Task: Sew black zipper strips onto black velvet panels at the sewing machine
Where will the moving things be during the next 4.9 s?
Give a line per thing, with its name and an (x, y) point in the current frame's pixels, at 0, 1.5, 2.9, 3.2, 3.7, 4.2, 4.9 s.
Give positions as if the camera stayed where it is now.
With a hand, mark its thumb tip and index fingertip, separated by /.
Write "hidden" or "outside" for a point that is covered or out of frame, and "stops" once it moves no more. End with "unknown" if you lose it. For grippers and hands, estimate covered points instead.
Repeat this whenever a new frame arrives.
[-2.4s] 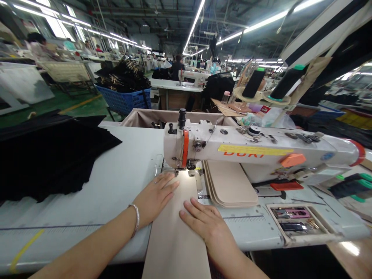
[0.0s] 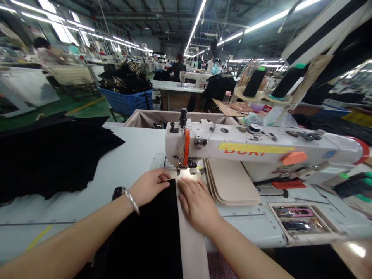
beige rounded panel: (192, 236) (192, 232) (190, 209) (188, 200) (188, 186) (188, 181) (186, 174)
black velvet piece with zipper: (145, 232) (152, 220) (148, 201) (148, 189) (152, 176) (153, 168) (154, 154)
left hand: (169, 181)/(171, 179) (172, 186)/(179, 180) (172, 207)/(185, 194) (169, 224)/(183, 212) (165, 217)/(178, 219) (166, 206)/(179, 207) (169, 184)/(177, 185)
right hand: (182, 195)/(178, 182) (180, 196)/(179, 180) (182, 248)/(178, 246) (185, 236)/(176, 229) (183, 221)/(178, 214) (187, 213)/(180, 205) (184, 197)/(181, 185)

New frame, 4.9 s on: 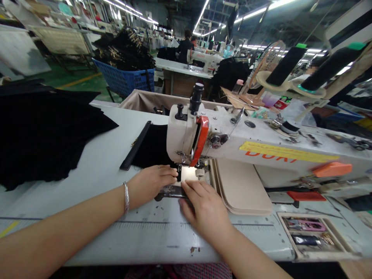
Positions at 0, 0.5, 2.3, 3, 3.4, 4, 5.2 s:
beige rounded panel: (243, 186) (243, 186) (243, 185) (208, 270) (178, 254) (174, 237) (172, 223)
black velvet piece with zipper: (46, 136) (46, 136) (46, 136) (46, 136) (46, 136) (46, 136) (5, 132)
left hand: (167, 181)/(176, 183) (170, 168)/(177, 172) (156, 179)/(162, 164) (166, 218)/(181, 197) (172, 218)/(186, 204) (175, 188)/(183, 180) (76, 150)/(83, 139)
right hand: (184, 200)/(181, 184) (179, 193)/(184, 173) (231, 206)/(241, 182) unknown

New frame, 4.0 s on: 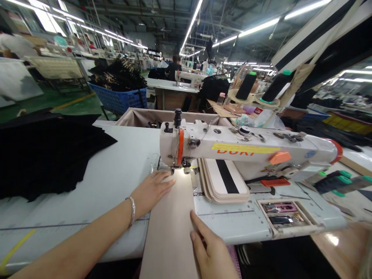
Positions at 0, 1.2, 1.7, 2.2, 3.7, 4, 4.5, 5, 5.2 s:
beige rounded panel: (171, 229) (168, 217) (169, 220) (171, 229) (185, 229) (185, 230) (186, 243) (185, 231) (186, 229)
black velvet piece with zipper: (46, 155) (26, 154) (61, 184) (102, 218) (141, 230) (144, 227) (138, 231) (136, 231) (136, 228)
left hand: (170, 188)/(176, 182) (85, 164)/(90, 155) unknown
right hand: (195, 234)/(192, 213) (177, 197)/(171, 184) (177, 198)/(171, 184) (175, 196)/(172, 182) (171, 197)/(173, 178) (172, 197)/(173, 180) (172, 217)/(172, 198) outside outside

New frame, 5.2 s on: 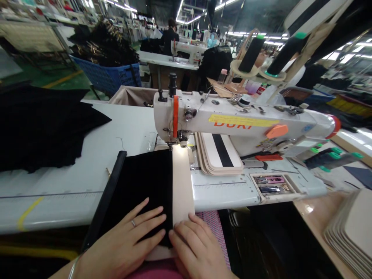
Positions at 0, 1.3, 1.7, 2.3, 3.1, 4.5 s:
beige rounded panel: (183, 194) (179, 169) (179, 160) (178, 150) (177, 149) hidden
black velvet piece with zipper: (137, 194) (140, 163) (141, 150) (143, 133) (143, 127) hidden
left hand: (149, 235)/(165, 236) (156, 199)/(170, 197) (158, 183)/(170, 181) (161, 159)/(169, 160) (162, 150)/(170, 151) (158, 139)/(162, 137)
right hand: (180, 244)/(171, 235) (173, 199)/(168, 191) (174, 188)/(168, 179) (172, 169)/(170, 159) (171, 164)/(171, 153) (189, 168)/(185, 159)

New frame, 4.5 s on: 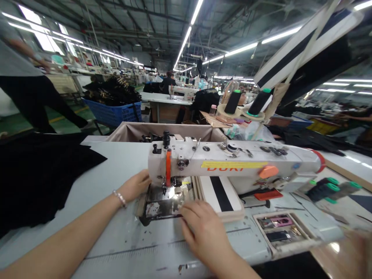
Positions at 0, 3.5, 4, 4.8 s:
beige panel with black stripe: (220, 194) (164, 250) (163, 243) (164, 249)
black velvet piece with zipper: (38, 177) (38, 177) (38, 177) (95, 228)
left hand: (153, 181)/(158, 176) (162, 210)/(168, 200) (92, 187)/(101, 177) (109, 220)/(121, 209)

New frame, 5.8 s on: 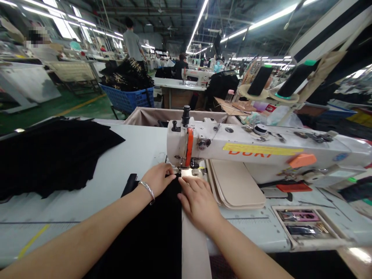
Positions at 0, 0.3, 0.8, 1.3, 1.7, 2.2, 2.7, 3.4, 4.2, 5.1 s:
beige panel with black stripe: (194, 236) (194, 235) (195, 236) (194, 240) (192, 228) (193, 229) (191, 210) (189, 186) (187, 173) (188, 172)
black velvet piece with zipper: (148, 232) (149, 231) (151, 228) (148, 230) (146, 228) (144, 227) (147, 206) (152, 174) (155, 152) (154, 148)
left hand: (174, 175)/(173, 175) (174, 174)/(173, 174) (175, 188)/(181, 183) (173, 201)/(180, 192) outside/(176, 278) (165, 248)/(183, 229) (167, 237)/(183, 225) (168, 213)/(179, 214) (172, 175)/(179, 179) (172, 171)/(178, 175)
right hand: (180, 195)/(179, 179) (180, 195)/(179, 178) (181, 194)/(180, 180) (183, 208)/(181, 192) outside/(179, 275) outside (187, 255)/(178, 247) (184, 220)/(178, 208) (182, 192)/(181, 179) (182, 188)/(182, 178)

